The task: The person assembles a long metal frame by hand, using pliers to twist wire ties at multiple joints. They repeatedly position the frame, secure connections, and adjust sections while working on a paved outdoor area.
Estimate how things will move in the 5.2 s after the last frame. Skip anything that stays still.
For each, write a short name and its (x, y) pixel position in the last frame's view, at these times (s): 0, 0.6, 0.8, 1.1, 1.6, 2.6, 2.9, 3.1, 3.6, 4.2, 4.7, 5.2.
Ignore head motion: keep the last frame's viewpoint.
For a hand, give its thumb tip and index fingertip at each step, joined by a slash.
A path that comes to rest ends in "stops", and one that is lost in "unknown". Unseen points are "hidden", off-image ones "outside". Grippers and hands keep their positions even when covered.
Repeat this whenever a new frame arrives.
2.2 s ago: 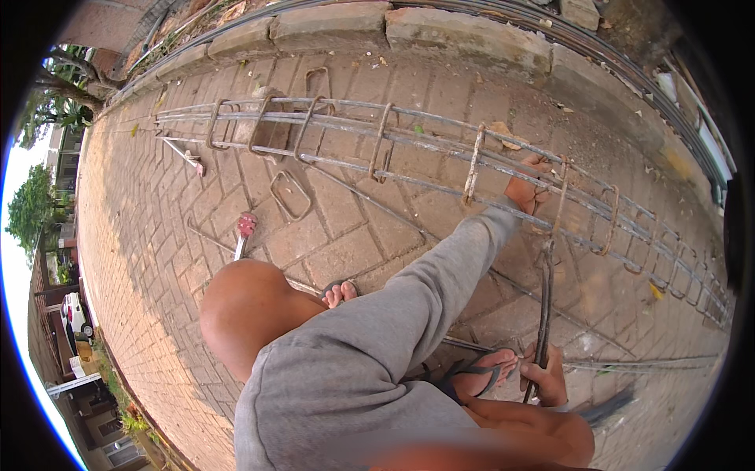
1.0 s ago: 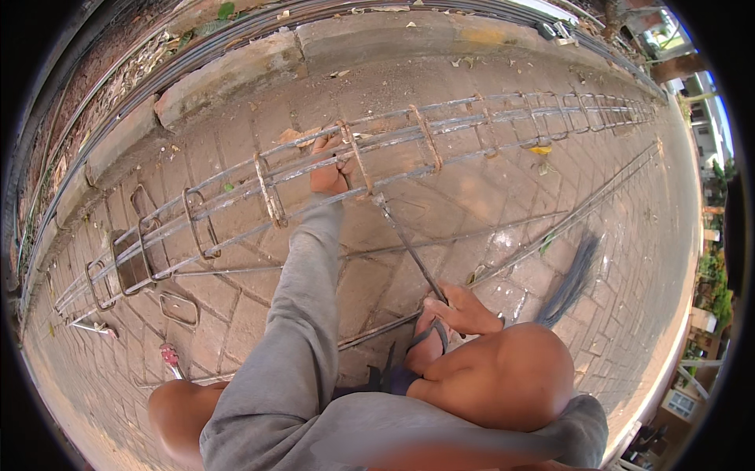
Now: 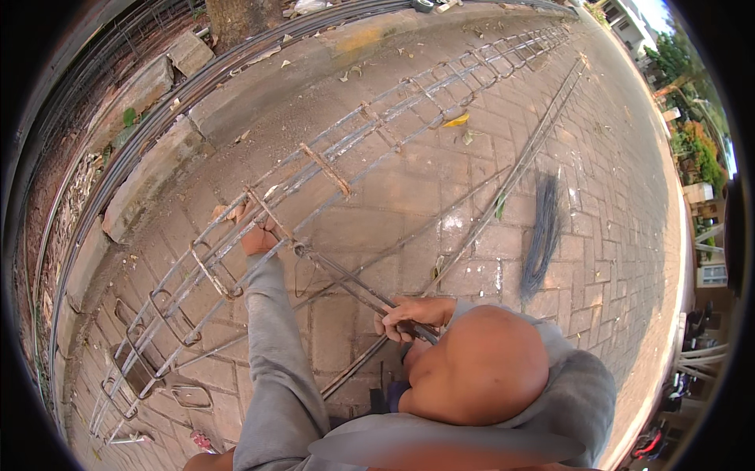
long steel pliers: (360, 292) (362, 277) (359, 270) (354, 293) (348, 317) stops
long rebar cage frame: (254, 230) (261, 223) (255, 215) (255, 215) (255, 215) (255, 215) (255, 215) (259, 226) (263, 244) (271, 241) (276, 231) (270, 229)
metal bending tool with red head: (204, 444) (204, 444) (204, 444) (204, 444) (204, 444) outside (223, 468) stops
left hand: (247, 204)/(245, 195) (261, 227)/(269, 219) (283, 258)/(303, 249) (309, 279)/(316, 275) (287, 345)/(289, 339) (217, 423)/(197, 428) (179, 385)/(153, 407) (165, 366)/(145, 391) (164, 374)/(152, 385) (168, 374)/(157, 385) (163, 377)/(142, 389) (164, 379)/(146, 390)
right hand: (382, 319)/(384, 328) (400, 319)/(393, 316) (399, 302)/(399, 284) (393, 321)/(392, 308) (377, 250)/(368, 216) (235, 335)/(236, 317) (254, 302)/(265, 311) (228, 261)/(220, 272) (204, 242)/(181, 237) (205, 242)/(180, 240) (208, 233)/(181, 237) (195, 236)/(169, 243)

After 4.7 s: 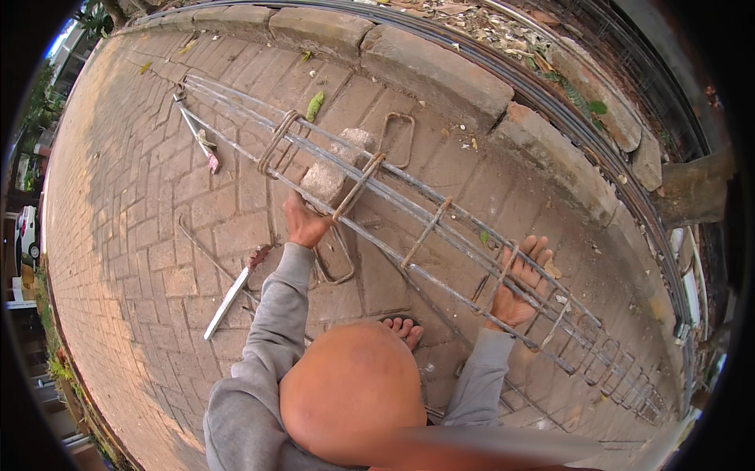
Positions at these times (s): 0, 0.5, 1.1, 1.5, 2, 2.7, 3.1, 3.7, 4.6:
long rebar cage frame: (519, 292) (517, 283) (520, 277) (522, 282) (520, 287) (518, 290) (523, 290) (538, 274) (538, 274)
rectangular rebar stirrup: (334, 256) (334, 256) (334, 256) (334, 256) (329, 255) (362, 207) stops
left hand: (340, 205)/(304, 171) (340, 209)/(305, 177) (343, 233)/(291, 207) (333, 208)/(294, 170) (330, 205)/(309, 167) (326, 201)/(303, 163) (331, 203)/(301, 163) (298, 298)/(280, 276) (386, 245)/(401, 233)
right hand: (550, 274)/(548, 250) (548, 263)/(545, 242) (546, 259)/(546, 232) (520, 258)/(513, 243) (348, 271)/(353, 269) (358, 228)/(370, 231) (365, 243)/(372, 245) (533, 426)/(535, 425) (521, 439)/(522, 438)

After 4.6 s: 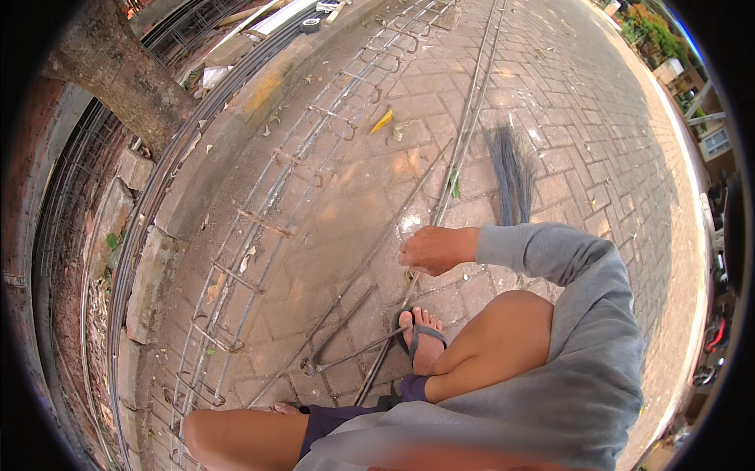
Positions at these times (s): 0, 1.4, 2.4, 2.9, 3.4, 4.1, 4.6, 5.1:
long rebar cage frame: (245, 253) (245, 253) (235, 283) (231, 274) stops
thin piece of tie wire: (403, 261) (364, 268) (340, 246) (326, 232) (335, 258) (330, 212) (282, 233) (274, 236)
left hand: (236, 415)/(228, 404) (364, 267)/(358, 259) (257, 274)/(260, 282) (295, 268)/(281, 260) (325, 274)/(323, 269) (261, 263)/(252, 263) (268, 250)/(257, 248) (248, 249)/(253, 242)
right hand: (415, 266)/(415, 262) (353, 253)/(346, 248) (329, 230)/(329, 234) (337, 202)/(333, 206) (338, 234)/(330, 224) (373, 198)/(373, 202) (306, 220)/(312, 230) (285, 237)/(298, 242)

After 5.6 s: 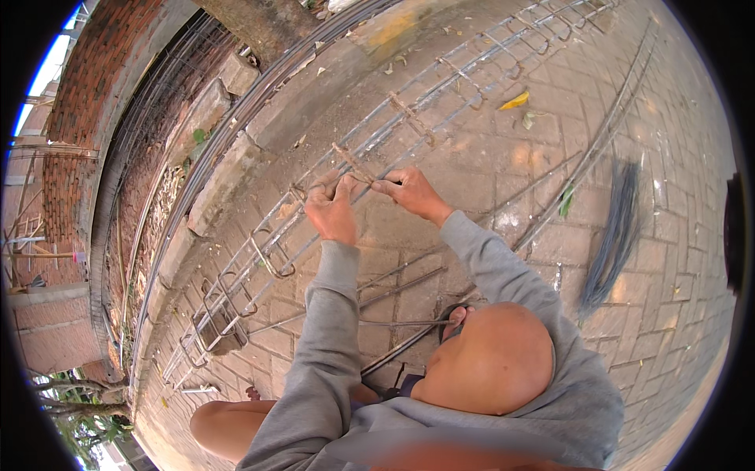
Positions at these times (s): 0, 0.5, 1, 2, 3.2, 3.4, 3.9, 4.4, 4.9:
thin piece of tie wire: (366, 180) (382, 178) (387, 181) (376, 184) (382, 192) (382, 192) (388, 190) (383, 188) (381, 185)
left hand: (346, 179)/(337, 172) (378, 168)/(374, 159) (383, 171)/(373, 171) (380, 177)/(376, 166) (372, 209)/(385, 193) (371, 207)/(384, 189) (392, 200)/(393, 180) (371, 198)/(382, 188) (341, 184)/(338, 177)
right hand: (372, 185)/(380, 192) (374, 183)/(381, 187) (376, 184)/(386, 187) (384, 184)/(398, 192) (392, 189)/(398, 187) (394, 195)/(401, 191) (395, 178)/(394, 185) (401, 185)/(402, 177) (392, 186)/(401, 189)

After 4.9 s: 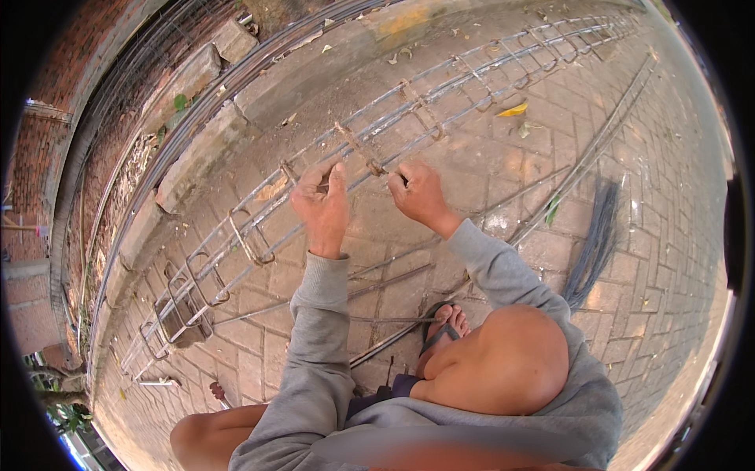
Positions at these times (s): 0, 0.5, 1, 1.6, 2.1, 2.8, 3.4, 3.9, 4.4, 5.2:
long steel pliers: (377, 300) (377, 300) (372, 290) (357, 205) (364, 199) (364, 203) (444, 192) (431, 193) (429, 189) (437, 204)
long rebar cage frame: (293, 183) (312, 175) (321, 172) (316, 180) (319, 179) (321, 179) (335, 171) (310, 182) (315, 182) (317, 181)
left hand: (339, 167)/(336, 159) (355, 138)/(355, 118) (361, 135)/(349, 122) (344, 119)/(352, 125) (344, 119)/(352, 126) (346, 118)/(354, 117) (365, 120)/(344, 96) (379, 154)/(374, 178) (386, 153)/(378, 171) (393, 155)/(381, 167)
right hand: (389, 175)/(398, 180) (393, 312)/(380, 261) (416, 299)/(404, 283) (395, 247)/(405, 255) (391, 240)/(403, 249) (384, 235)/(396, 244) (484, 233)/(473, 200) (502, 215)/(467, 183) (513, 196)/(473, 171) (508, 239)/(517, 228)

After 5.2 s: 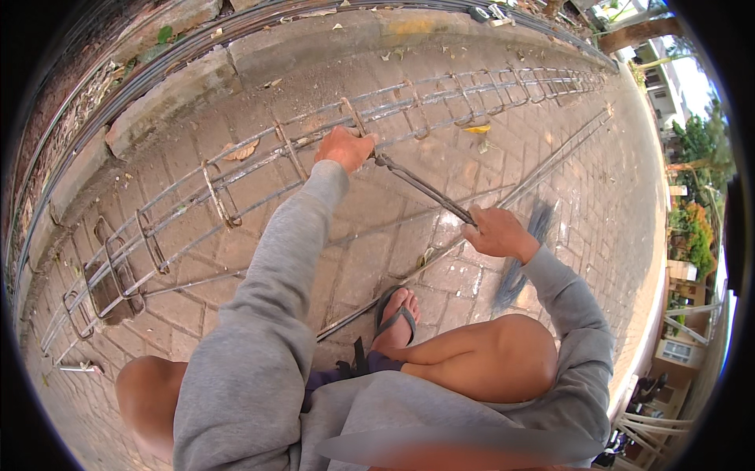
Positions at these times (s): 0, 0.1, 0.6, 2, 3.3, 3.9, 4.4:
long steel pliers: (425, 191) (435, 183) (428, 196) (441, 198) (449, 172) (411, 206) (409, 193)
long rebar cage frame: (290, 151) (291, 149) (297, 151) (338, 138) (347, 146) (299, 141) (299, 141)
thin piece of tie wire: (374, 155) (373, 154) (373, 160) (362, 154) (359, 147) (368, 151) (374, 148)
left hand: (375, 141)/(356, 150) (375, 141)/(355, 146) (376, 140)/(361, 150) (369, 109)/(348, 96) (379, 138)/(363, 121) (372, 174)/(402, 113) (436, 219)/(441, 219)
right hand: (469, 233)/(477, 225) (481, 222)/(489, 210) (472, 239)/(480, 235) (486, 253)/(483, 209) (522, 185)/(516, 170) (437, 252)/(432, 266) (446, 248)/(454, 230)

